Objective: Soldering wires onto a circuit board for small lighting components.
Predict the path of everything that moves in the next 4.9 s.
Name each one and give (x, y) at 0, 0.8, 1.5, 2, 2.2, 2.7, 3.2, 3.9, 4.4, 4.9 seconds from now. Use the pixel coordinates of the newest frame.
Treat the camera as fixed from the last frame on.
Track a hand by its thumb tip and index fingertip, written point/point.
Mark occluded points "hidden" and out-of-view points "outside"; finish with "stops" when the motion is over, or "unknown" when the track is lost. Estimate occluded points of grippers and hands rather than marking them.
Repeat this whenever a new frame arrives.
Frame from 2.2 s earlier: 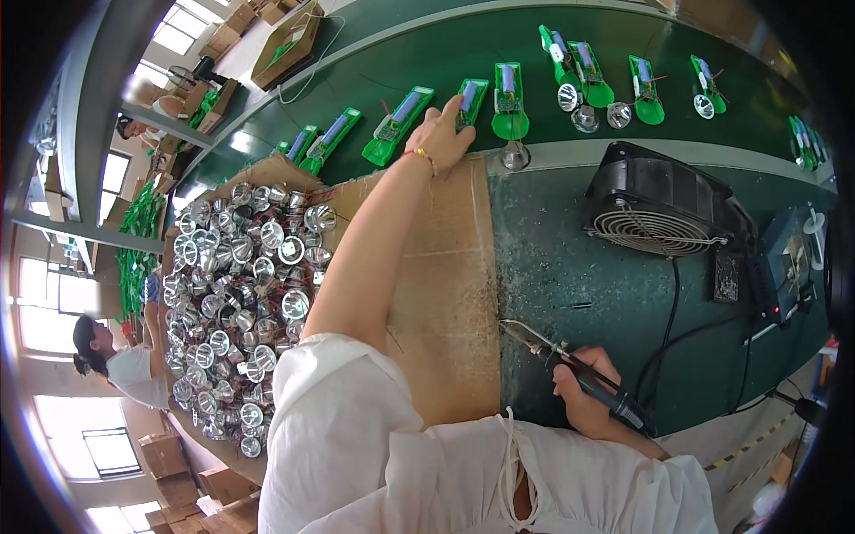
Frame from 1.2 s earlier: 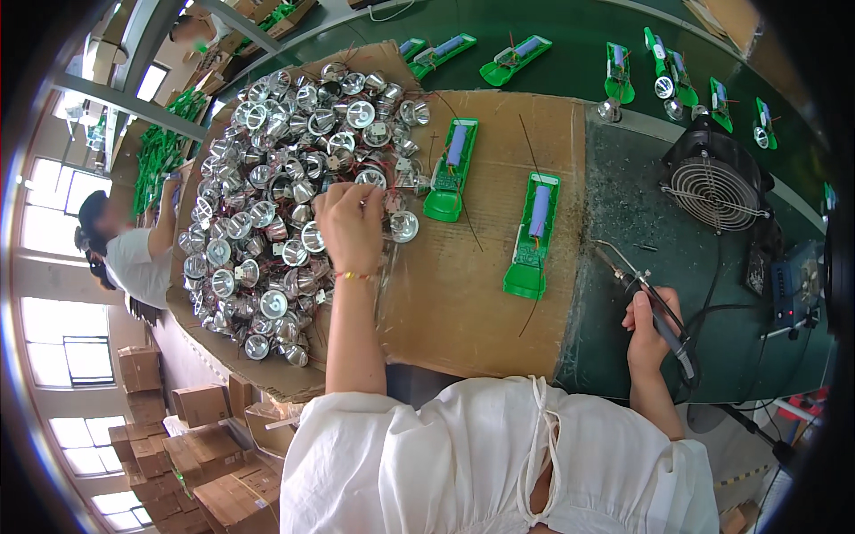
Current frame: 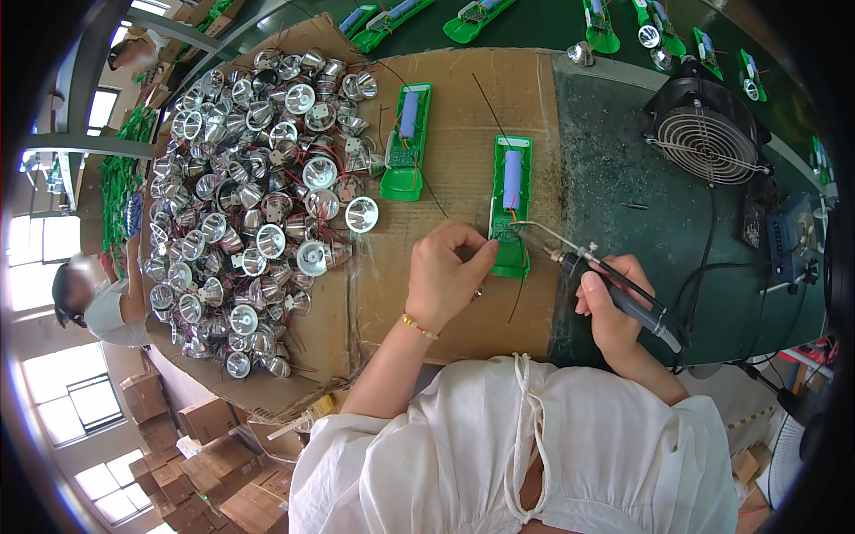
soldering iron: (617, 294) (617, 301) (627, 299) (650, 281) (641, 282) (643, 280) (641, 274) (639, 281) (640, 284) (640, 275)
green lamp housing with battery: (510, 204) (510, 204) (510, 204) (530, 172) (563, 40) (614, 13) stops
green lamp housing with battery: (478, 16) (478, 16) (478, 16) (478, 16) (478, 16) (516, 49) (464, 61) (471, 151) (490, 187) (490, 187)
small white plastic insert: hidden hidden hidden hidden hidden (512, 11) (489, 18) (457, 30) (470, 72) (482, 113)
silver reflector with wires: (474, 290) (482, 303) (495, 299) (518, 259) (556, 78) (603, 45) stops
left hand: (490, 245)/(480, 252) (492, 255)/(484, 252) (496, 249)/(487, 252) (500, 218)/(493, 222) (531, 57)/(518, 57) (506, 111)/(498, 82) (466, 60)/(419, 39) (506, 106)/(493, 76) (452, 46)/(453, 46) (480, 96)/(467, 101)
right hand: (583, 274)/(593, 272) (587, 283)/(596, 279) (598, 279)/(606, 276) (624, 258)/(627, 259) (614, 260)/(620, 260) (615, 261)/(622, 260) (617, 250)/(621, 252) (609, 259)/(616, 258) (610, 261)/(617, 262) (612, 254)/(618, 254)

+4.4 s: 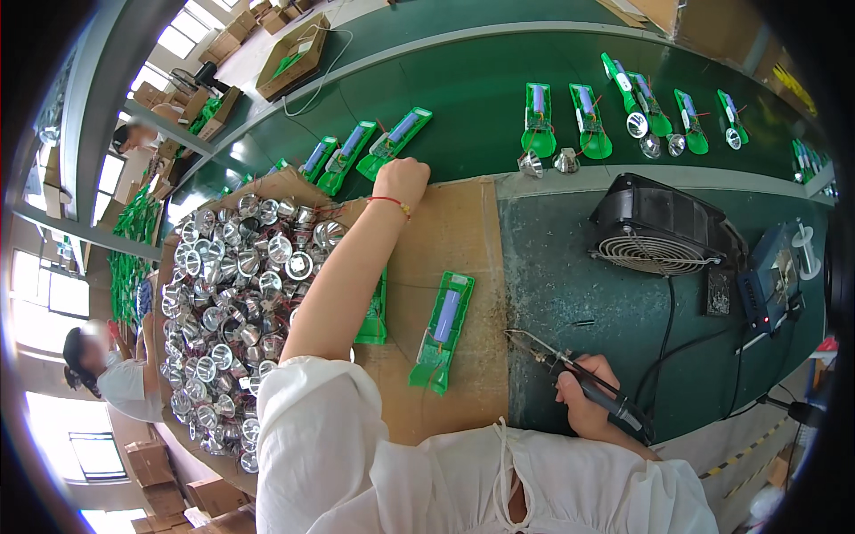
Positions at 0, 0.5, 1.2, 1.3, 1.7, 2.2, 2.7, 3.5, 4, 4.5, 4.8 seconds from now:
soldering iron: (593, 387) (592, 380) (595, 381) (593, 379) (599, 372) (604, 381) (556, 418) (560, 414) (563, 420) (570, 417) (577, 408)
green lamp housing with battery: (442, 331) (442, 331) (441, 331) (450, 353) (450, 353) (450, 353) (450, 353) (450, 353) (450, 353) (450, 353) (449, 362)
small white plastic insert: (422, 213) (438, 248) (464, 271) (460, 275) stops
silver reflector with wires: hidden hidden hidden hidden (331, 311) (332, 316) hidden hidden hidden hidden (432, 402)
left hand: (412, 172)/(413, 170) (433, 235)/(424, 237) (459, 259)/(434, 268) (446, 255)/(421, 257) (462, 385)/(440, 349) (327, 306)/(327, 307) (446, 385)/(441, 385) (448, 381)/(442, 382) (457, 385)/(452, 382) stops
right hand: (563, 372)/(571, 369) (563, 366)/(570, 364) (562, 365)/(568, 361) (567, 363)/(572, 359) (577, 355)/(580, 353) (577, 360)/(581, 358) (522, 406)/(533, 401) (526, 398)/(535, 394) (526, 404)/(537, 400) (539, 401)/(547, 396) (549, 393)/(557, 388)

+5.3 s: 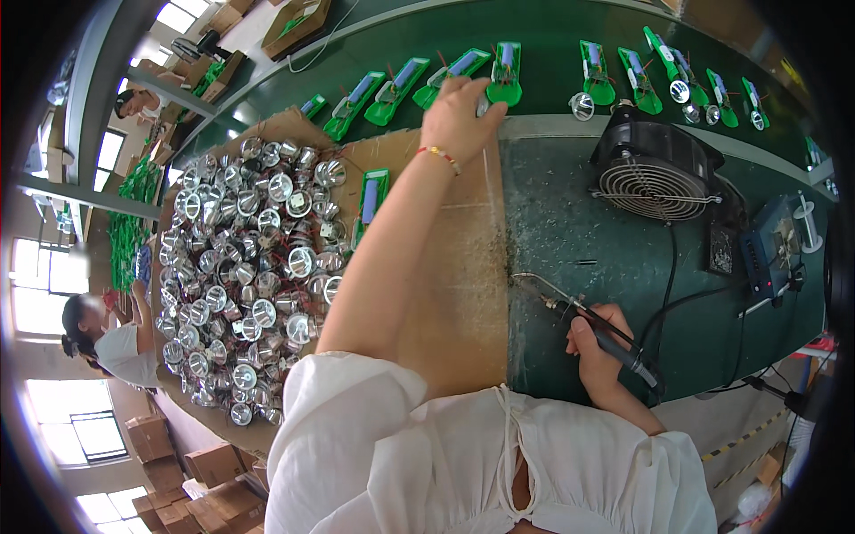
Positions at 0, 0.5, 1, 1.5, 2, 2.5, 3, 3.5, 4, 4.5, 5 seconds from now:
soldering iron: (605, 339) (621, 331) (619, 328) (587, 361) (547, 362) (556, 360) (551, 355) (556, 348) (600, 343) (600, 336) (593, 333)
green lamp housing with battery: (371, 207) (439, 262) (451, 284) (451, 284) (451, 284) (451, 284) (451, 284) (451, 284) (449, 285) (569, 108) (618, 85)
green lamp housing with battery: (452, 76) (452, 76) (452, 76) (452, 76) (452, 76) (452, 76) (452, 76) (452, 76) (452, 76) (452, 76) (520, 66)
silver reflector with wires: (481, 105) (535, 41) stops
silver reflector with wires: hidden (368, 243) (384, 269) (402, 350) (412, 355) (424, 361) (423, 365) (418, 363) (416, 362) (532, 154) (579, 107)
left hand: (499, 114)/(486, 89) (444, 220)/(437, 198) (367, 281)/(362, 261) (419, 313)/(415, 308) (439, 317)/(433, 319) (439, 317)/(433, 320) (441, 313)/(435, 319) (442, 311)/(434, 319) (432, 321)/(428, 318) (540, 124)/(532, 130) (504, 101)/(503, 67)
right hand: (574, 317)/(583, 317) (596, 305)/(599, 305) (599, 305)/(600, 305) (559, 344)/(568, 339) (512, 348)/(527, 344) (526, 343)/(535, 338) (514, 339)/(524, 335) (520, 333)/(529, 332) (573, 321)/(581, 318) (566, 314)/(576, 313) (561, 320)/(572, 315)

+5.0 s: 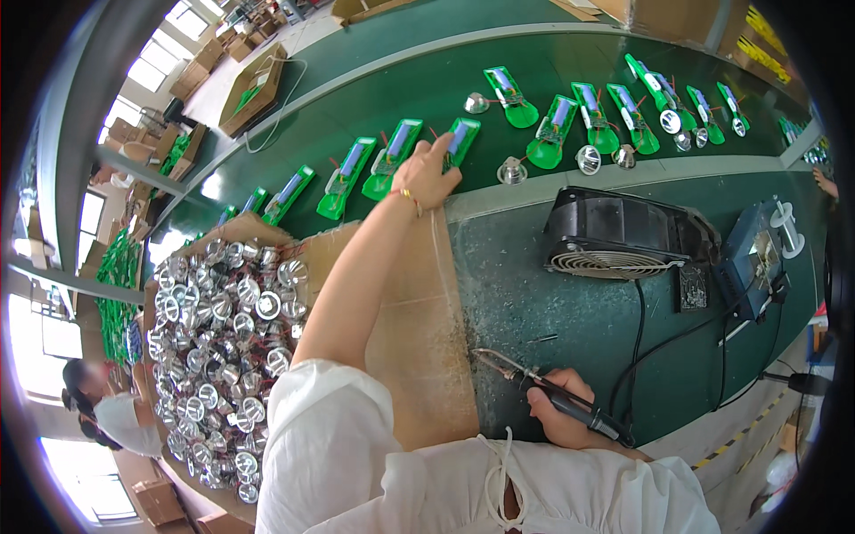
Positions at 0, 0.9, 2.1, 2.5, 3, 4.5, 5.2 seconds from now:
soldering iron: (561, 399) (577, 398) (534, 429) (535, 429) (535, 433) (572, 406) (566, 404)
green lamp housing with battery: (458, 142) (437, 361) (437, 361) (432, 367) (430, 369) (430, 368) (523, 153)
green lamp housing with battery: (391, 159) (391, 159) (391, 159) (391, 159) (391, 159) (391, 159) (446, 159)
silver reflector with wires: hidden (319, 349) (418, 444) (413, 447) (413, 447) (417, 440) (494, 189)
left hand: (451, 173)/(446, 134) (315, 336)/(317, 334) (422, 393)/(416, 401) (423, 406)/(405, 390) (409, 407)/(399, 404) (421, 389)/(415, 389) (445, 195)/(442, 164)
right hand: (528, 392)/(539, 384) (549, 379)/(558, 377) (498, 416)/(509, 412) (503, 418)/(514, 412) (505, 419)/(512, 413) (544, 391)/(552, 389) (529, 393)/(540, 388)

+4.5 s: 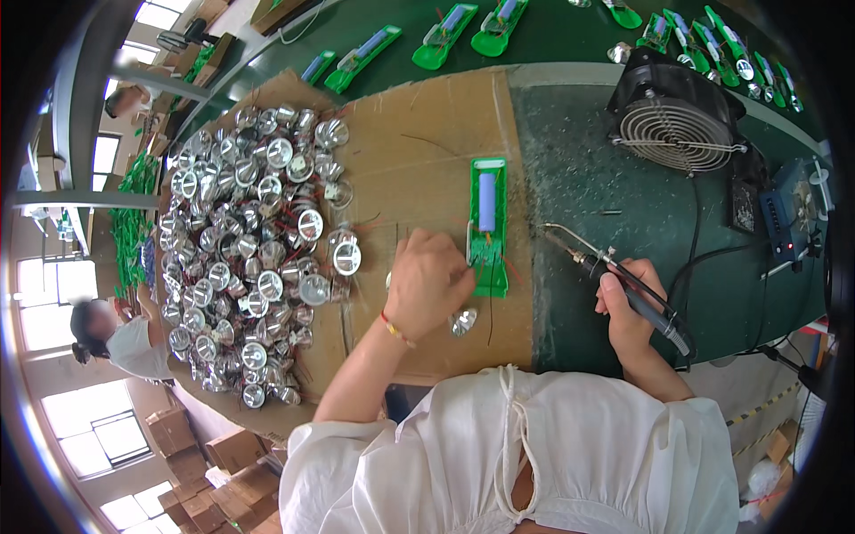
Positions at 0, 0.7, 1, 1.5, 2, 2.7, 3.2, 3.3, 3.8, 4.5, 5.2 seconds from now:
soldering iron: (633, 296) (623, 298) (628, 285) (633, 292) (588, 322) (582, 319) (576, 314) (573, 314) (584, 309) (621, 305) (638, 286)
green lamp housing with battery: (488, 227) (589, 31) (589, 31) (589, 31) (589, 31) (589, 31) (589, 31) (589, 31) hidden hidden hidden
green lamp housing with battery: (500, 24) (508, 37) (465, 204) (471, 239) (471, 239) (471, 239) (471, 239) (471, 239) (471, 239) (472, 242) hidden
silver reflector with wires: (462, 320) (561, 56) (561, 56) (561, 56) (561, 56) (561, 56) (561, 56) (561, 56) hidden hidden hidden
silver reflector with wires: (391, 282) (391, 282) (391, 282) hidden hidden (434, 297) (454, 320) (456, 322) (452, 319) (455, 325) hidden
left hand: (468, 264)/(460, 265) (502, 71)/(499, 44) (490, 254)/(475, 203) (430, 249)/(415, 254) (454, 278)/(449, 283) (457, 275)/(449, 282) (458, 281)/(452, 286) (458, 283)/(452, 288) (454, 277)/(447, 284) (453, 283)/(446, 289) (531, 61)/(519, 68)
right hand: (605, 274)/(612, 275) (586, 279)/(596, 276) (599, 265)/(606, 264) (610, 268)/(615, 266) (547, 307)/(560, 301) (552, 302)/(562, 299) (542, 299)/(554, 295) (539, 298)/(551, 296) (555, 289)/(562, 284) (594, 280)/(599, 277) (617, 258)/(623, 254)

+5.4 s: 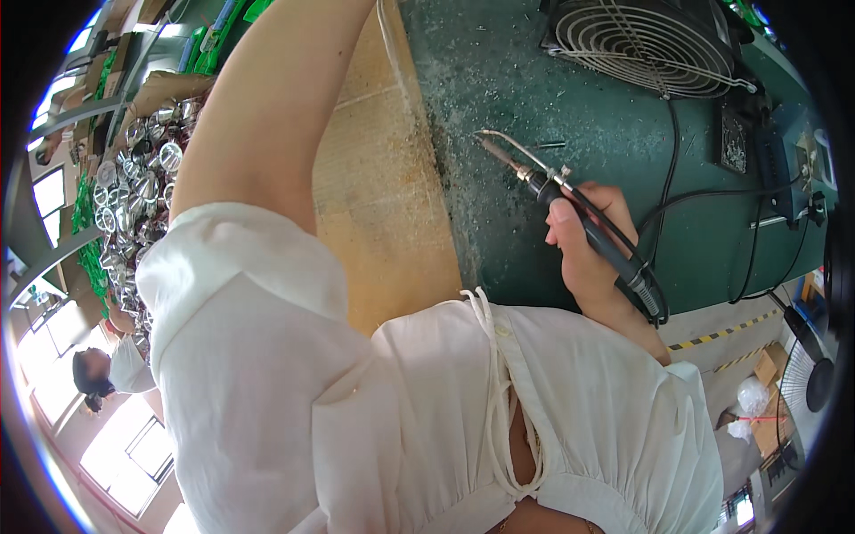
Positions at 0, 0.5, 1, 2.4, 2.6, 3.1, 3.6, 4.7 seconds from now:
soldering iron: (592, 231) (592, 224) (610, 213) (607, 187) (604, 180) (603, 180) (606, 196) (609, 217)
silver reflector with wires: (256, 239) (256, 239) (256, 239) (256, 239) (256, 239) (256, 239) (256, 239) (305, 229)
left hand: outside outside (333, 221)/(281, 165) (516, 336)/(511, 325) (477, 400)/(495, 379) (518, 395)/(516, 367) (403, 359)/(399, 334) (314, 243)/(297, 225)
right hand: (555, 200)/(570, 192) (559, 195)/(570, 190) (567, 173)/(575, 172) (554, 156)/(562, 162) (554, 153)/(562, 158) (550, 150)/(555, 154) (561, 164)/(567, 169) (575, 183)/(580, 183)

